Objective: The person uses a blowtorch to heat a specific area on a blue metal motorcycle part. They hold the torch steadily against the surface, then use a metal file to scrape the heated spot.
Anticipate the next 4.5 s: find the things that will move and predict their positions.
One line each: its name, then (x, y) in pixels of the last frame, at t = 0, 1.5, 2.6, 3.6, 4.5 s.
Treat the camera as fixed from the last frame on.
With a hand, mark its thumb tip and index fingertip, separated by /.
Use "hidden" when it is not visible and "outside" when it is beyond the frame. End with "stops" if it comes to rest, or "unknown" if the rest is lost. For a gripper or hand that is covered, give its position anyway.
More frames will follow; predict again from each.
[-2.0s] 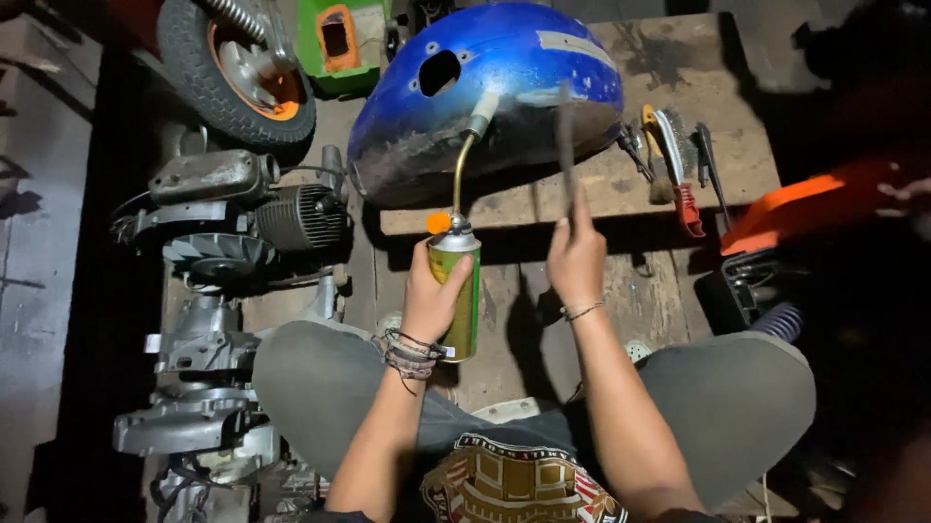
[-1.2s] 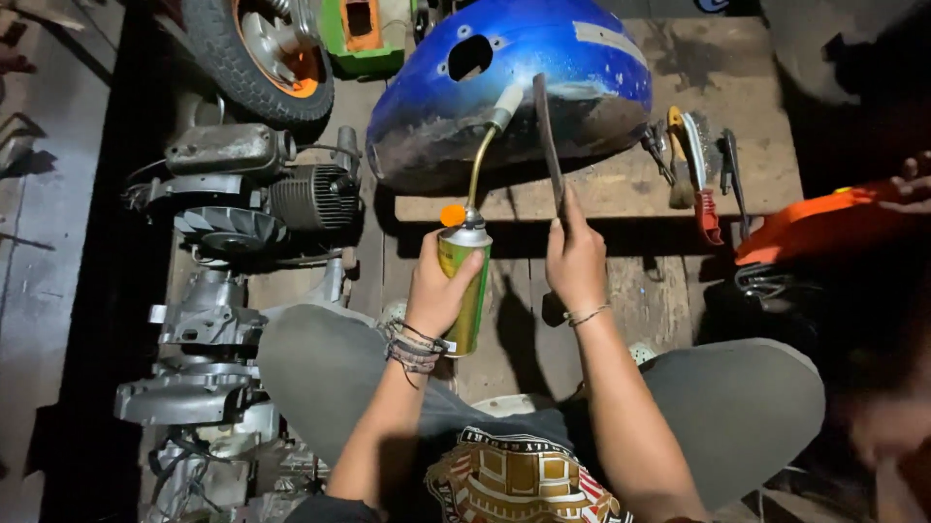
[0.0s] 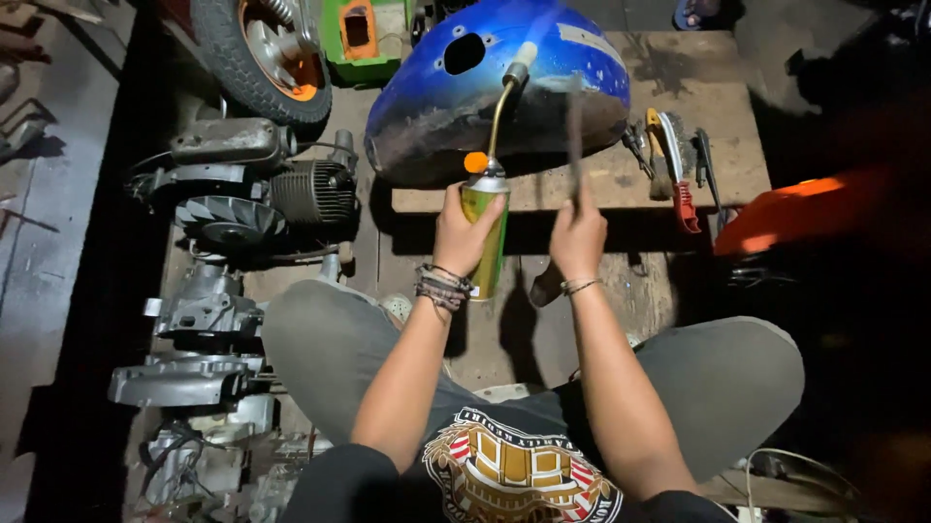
long metal file: (575, 157) (571, 145) (551, 146) (556, 128) (553, 140)
left hand: (504, 201)/(475, 187) (498, 208)/(478, 194) (495, 208)/(473, 195) (482, 206)/(468, 194) (490, 207)/(470, 190)
right hand: (564, 207)/(578, 174) (560, 197)/(572, 158) (558, 200)/(569, 161) (561, 185)/(570, 141) (565, 195)/(575, 153)

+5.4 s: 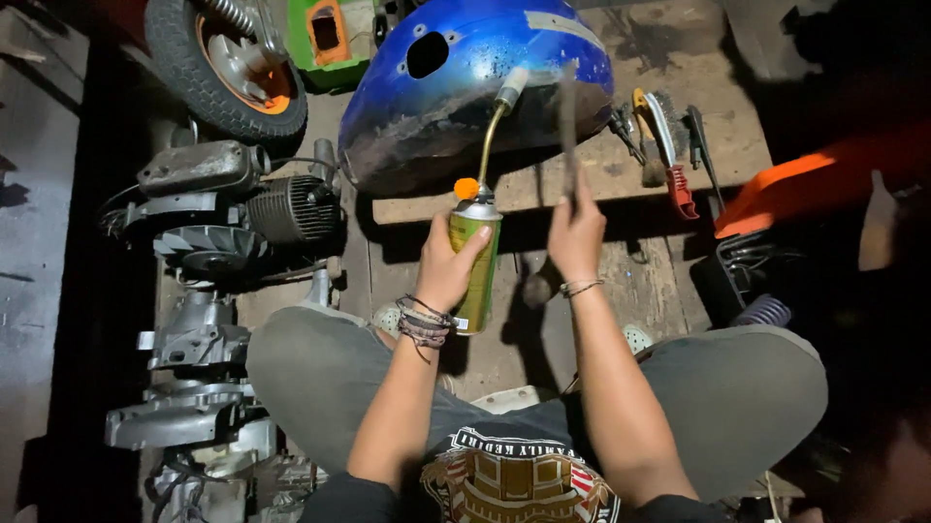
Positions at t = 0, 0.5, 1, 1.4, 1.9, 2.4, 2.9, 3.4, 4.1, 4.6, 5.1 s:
blowtorch with green gas canister: (474, 228) (471, 245) (472, 248) (478, 247) (491, 244) (496, 244) stops
long metal file: (569, 148) (549, 149) (550, 155) (571, 160) (578, 153) (579, 150) (578, 150) (568, 154) (573, 157) stops
left hand: (490, 231)/(467, 216) (484, 247)/(461, 231) (486, 248)/(461, 231) (494, 249)/(468, 230) (505, 244)/(479, 225) (511, 243)/(484, 227) (509, 242)/(482, 227) (510, 238)/(485, 223) stops
right hand: (555, 201)/(571, 166) (556, 204)/(570, 171) (554, 209)/(571, 176) (554, 211)/(571, 179) (566, 203)/(582, 170) (568, 202)/(584, 169) (569, 206)/(585, 171) stops

